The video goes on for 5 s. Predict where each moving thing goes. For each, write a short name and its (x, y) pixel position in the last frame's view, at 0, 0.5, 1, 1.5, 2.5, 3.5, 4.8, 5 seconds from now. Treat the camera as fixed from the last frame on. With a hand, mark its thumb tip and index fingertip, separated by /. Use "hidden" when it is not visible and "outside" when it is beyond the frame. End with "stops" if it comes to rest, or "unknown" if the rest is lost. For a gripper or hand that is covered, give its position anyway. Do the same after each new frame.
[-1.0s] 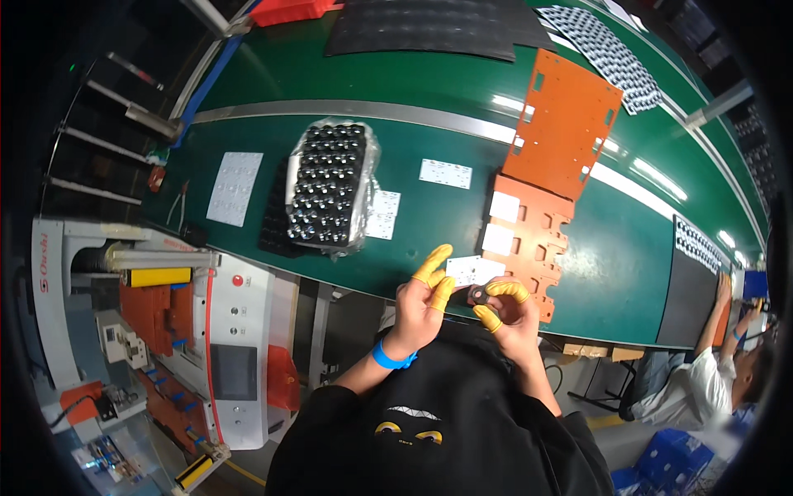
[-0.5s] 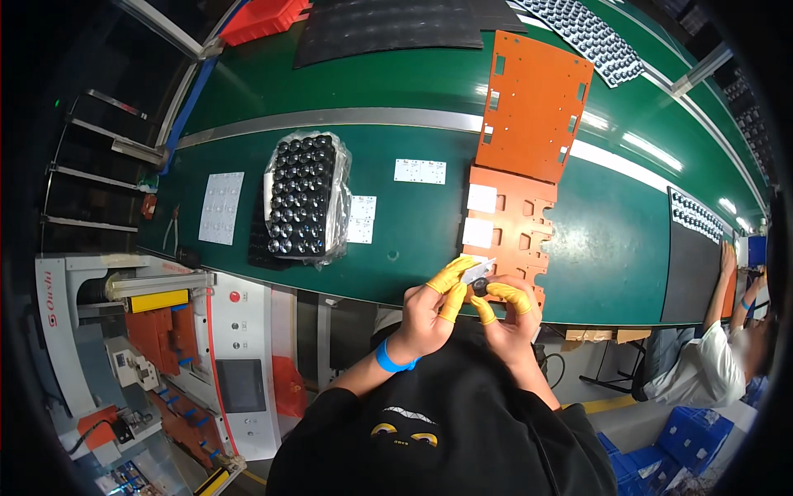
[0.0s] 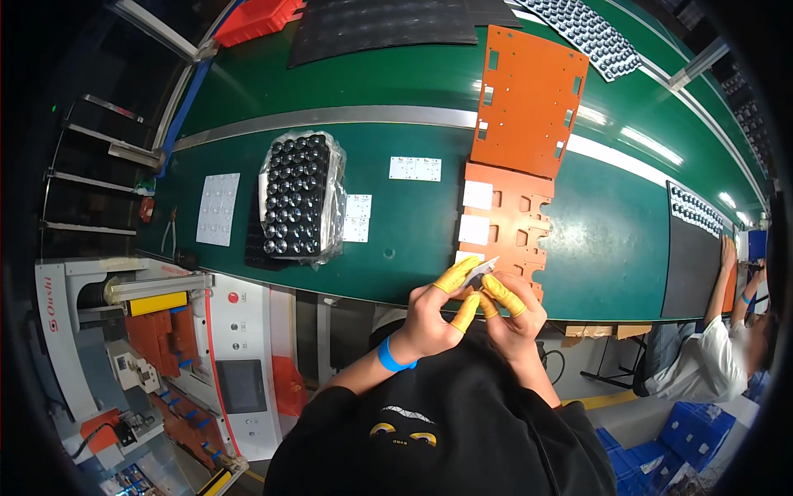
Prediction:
white square circuit board: (481, 269) (479, 269) (477, 267) (491, 348) (531, 275) stops
white square circuit board: (428, 170) (428, 170) (428, 170) (428, 170) (429, 218) (377, 307) (455, 281) (458, 283)
left hand: (473, 295)/(473, 260) (471, 289)/(471, 262) (472, 285)/(473, 254) (473, 343)/(496, 325) (434, 253)/(431, 228) (384, 315)/(379, 307) (454, 304)/(453, 270) (460, 305)/(456, 275)
right hand: (481, 293)/(488, 280) (479, 291)/(485, 279) (491, 291)/(497, 277) (498, 337)/(480, 336) (543, 274)/(549, 271) (312, 227)/(312, 213) (462, 297)/(466, 281) (466, 298)/(472, 285)

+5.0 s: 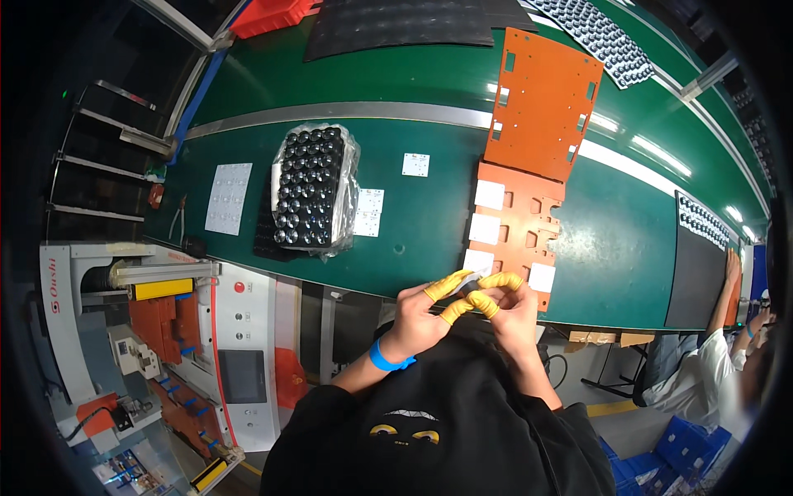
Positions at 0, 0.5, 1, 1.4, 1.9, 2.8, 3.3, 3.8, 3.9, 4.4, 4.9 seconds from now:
white square circuit board: (467, 280) (481, 349) (548, 244) (546, 242) (547, 242) (547, 242) (547, 242) (547, 242) (547, 242) (547, 242) hidden
white square circuit board: (416, 164) (416, 164) (416, 164) (435, 185) (436, 280) (386, 276) (474, 259) (483, 260) (487, 260) (486, 312) (535, 231)
black round lens: hidden hidden hidden hidden hidden (403, 249) (475, 274) (480, 270) (485, 270) hidden hidden
left hand: (467, 303)/(465, 272) (472, 341)/(489, 331) (436, 204)/(427, 173) (440, 215)/(432, 183) (437, 306)/(438, 282) (386, 288)/(381, 276) (460, 271)/(463, 248) (471, 276)/(473, 253) (479, 282)/(478, 256) (474, 318)/(479, 295) (446, 253)/(451, 229)
right hand: (474, 296)/(480, 284) (493, 333)/(476, 331) (554, 250)/(554, 255) (549, 248)/(553, 245) (459, 218)/(462, 203) (410, 256)/(407, 239) (474, 290)/(484, 268) (483, 282)/(488, 266) (487, 277)/(490, 264) (500, 299)/(478, 305) (543, 240)/(536, 242)

